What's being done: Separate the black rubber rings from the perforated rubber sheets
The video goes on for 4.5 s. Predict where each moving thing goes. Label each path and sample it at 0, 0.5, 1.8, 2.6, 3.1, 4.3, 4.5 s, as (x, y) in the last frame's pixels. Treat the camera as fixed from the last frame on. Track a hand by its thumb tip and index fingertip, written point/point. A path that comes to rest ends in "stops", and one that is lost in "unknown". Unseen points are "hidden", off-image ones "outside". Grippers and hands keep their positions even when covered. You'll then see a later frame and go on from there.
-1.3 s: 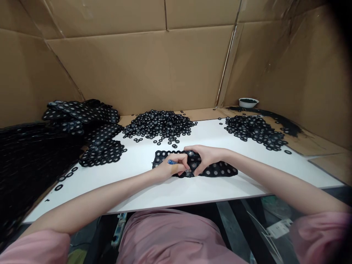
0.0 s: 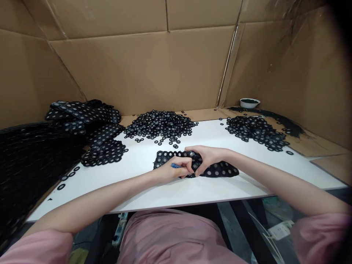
small blue-handled tool: (177, 166) (168, 147) (167, 148) (168, 152) (171, 156) (167, 157) (167, 157)
left hand: (190, 172)/(189, 175) (182, 151)/(179, 151) (180, 150)/(177, 150) (180, 156)/(179, 156) (180, 159)/(181, 161) (182, 161)/(179, 160) (182, 161)/(179, 160)
right hand: (197, 177)/(186, 159) (187, 152)/(189, 155) (186, 161)/(189, 156) (187, 161)/(185, 155) (186, 161)/(186, 156) (187, 168)/(180, 156) (187, 168)/(179, 156)

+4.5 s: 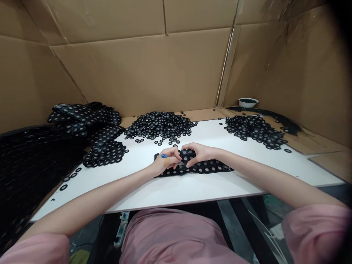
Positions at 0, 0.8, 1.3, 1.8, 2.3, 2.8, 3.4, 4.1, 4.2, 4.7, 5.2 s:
small blue-handled tool: (167, 157) (168, 159) (169, 159) (162, 153) (167, 163) (169, 166) (169, 161) (171, 167) stops
left hand: (181, 161)/(178, 160) (182, 162)/(181, 161) (185, 164)/(176, 163) (179, 159)/(170, 157) (184, 166)/(175, 164) (185, 171)/(177, 170) (187, 168)/(178, 165) (187, 172)/(179, 171) (187, 171)/(178, 170) (186, 171)/(177, 170) (184, 173)/(177, 172)
right hand: (187, 168)/(179, 156) (187, 168)/(181, 158) (187, 169)/(181, 158) (191, 177)/(179, 155) stops

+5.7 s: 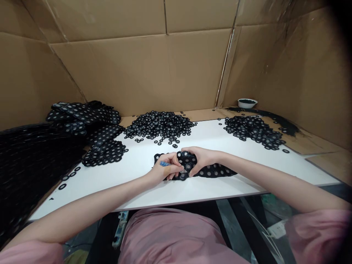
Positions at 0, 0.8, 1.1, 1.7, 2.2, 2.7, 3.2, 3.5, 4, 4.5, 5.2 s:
small blue-handled tool: (166, 164) (167, 165) (156, 148) (160, 151) (164, 154) (164, 152) (157, 151) (161, 156) (163, 156) (165, 157) (161, 162)
left hand: (183, 167)/(175, 167) (184, 169)/(175, 168) (173, 151)/(166, 150) (175, 152)/(168, 152) (175, 155)/(171, 156) (177, 156)/(172, 156) (173, 153)/(166, 153) (176, 157)/(169, 157) (176, 159)/(170, 160) (178, 161)/(172, 161) (177, 164)/(169, 163)
right hand: (191, 177)/(181, 158) (191, 177)/(180, 157) (186, 162)/(182, 153) (180, 157)/(180, 156) (183, 156)/(181, 156) (183, 156)/(181, 156) (180, 164)/(180, 158) (180, 164)/(181, 159) (180, 165)/(179, 158) (180, 165)/(179, 159) (184, 172)/(175, 156)

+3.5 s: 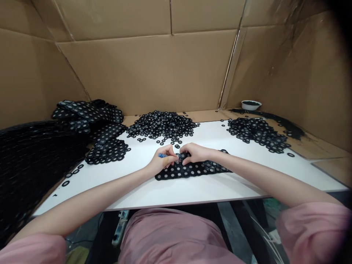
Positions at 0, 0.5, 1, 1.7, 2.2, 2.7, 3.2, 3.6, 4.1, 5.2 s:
small blue-handled tool: (164, 155) (166, 156) (167, 157) (163, 161) (164, 163) (167, 162) (162, 161) (164, 166) (166, 169) (156, 153)
left hand: (179, 157)/(172, 157) (178, 159)/(173, 160) (181, 161)/(175, 161) (180, 164)/(172, 163) (180, 165)/(173, 165) (183, 168)/(175, 168) (181, 166)/(172, 165) (181, 170)/(173, 169) (182, 175)/(175, 175) (171, 155)/(165, 155)
right hand: (182, 165)/(183, 159) (182, 165)/(182, 158) (182, 165)/(181, 159) (186, 172)/(178, 156) (186, 172)/(178, 157) (186, 172)/(181, 160) (189, 178)/(177, 160) (189, 178)/(177, 161) (188, 179)/(174, 159) (177, 158)/(177, 157)

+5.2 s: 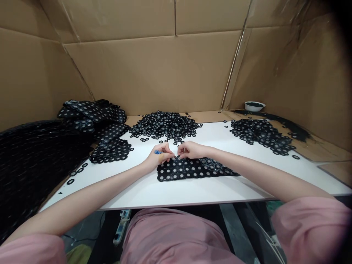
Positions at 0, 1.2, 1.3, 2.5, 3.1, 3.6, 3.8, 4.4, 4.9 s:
small blue-handled tool: (160, 153) (159, 159) (159, 159) (154, 159) (159, 167) (159, 166) (161, 167) (158, 170) (160, 173)
left hand: (175, 154)/(168, 155) (174, 159)/(167, 160) (174, 160)/(168, 161) (172, 161)/(164, 161) (174, 169)/(167, 170) (176, 170)/(169, 170) (177, 172)/(169, 172) (177, 174)/(168, 173) (177, 177)/(170, 178)
right hand: (180, 158)/(180, 158) (180, 167)/(180, 160) (180, 167)/(180, 160) (181, 173)/(177, 160) (181, 174)/(176, 159) (181, 175)/(179, 161) (181, 176)/(178, 162) (184, 181)/(175, 165) (184, 182)/(175, 166)

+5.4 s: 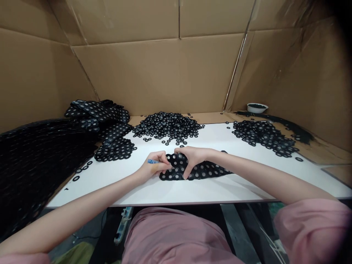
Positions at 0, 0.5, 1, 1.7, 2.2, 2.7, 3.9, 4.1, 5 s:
small blue-handled tool: (154, 162) (155, 157) (156, 157) (152, 155) (154, 162) (157, 161) (154, 164) (154, 164) (153, 172)
left hand: (173, 166)/(165, 165) (170, 158)/(163, 159) (169, 159)/(164, 160) (169, 159)/(162, 159) (170, 163)/(164, 164) (172, 166)/(165, 166) (171, 168)/(164, 169) (171, 169)/(164, 169) (170, 173)/(162, 174)
right hand: (185, 179)/(177, 160) (175, 161)/(174, 158) (179, 159)/(175, 159) (176, 167)/(176, 161) (176, 167)/(179, 160) (177, 167)/(175, 161) (175, 174)/(174, 160) (175, 175)/(173, 160) (178, 180)/(170, 161)

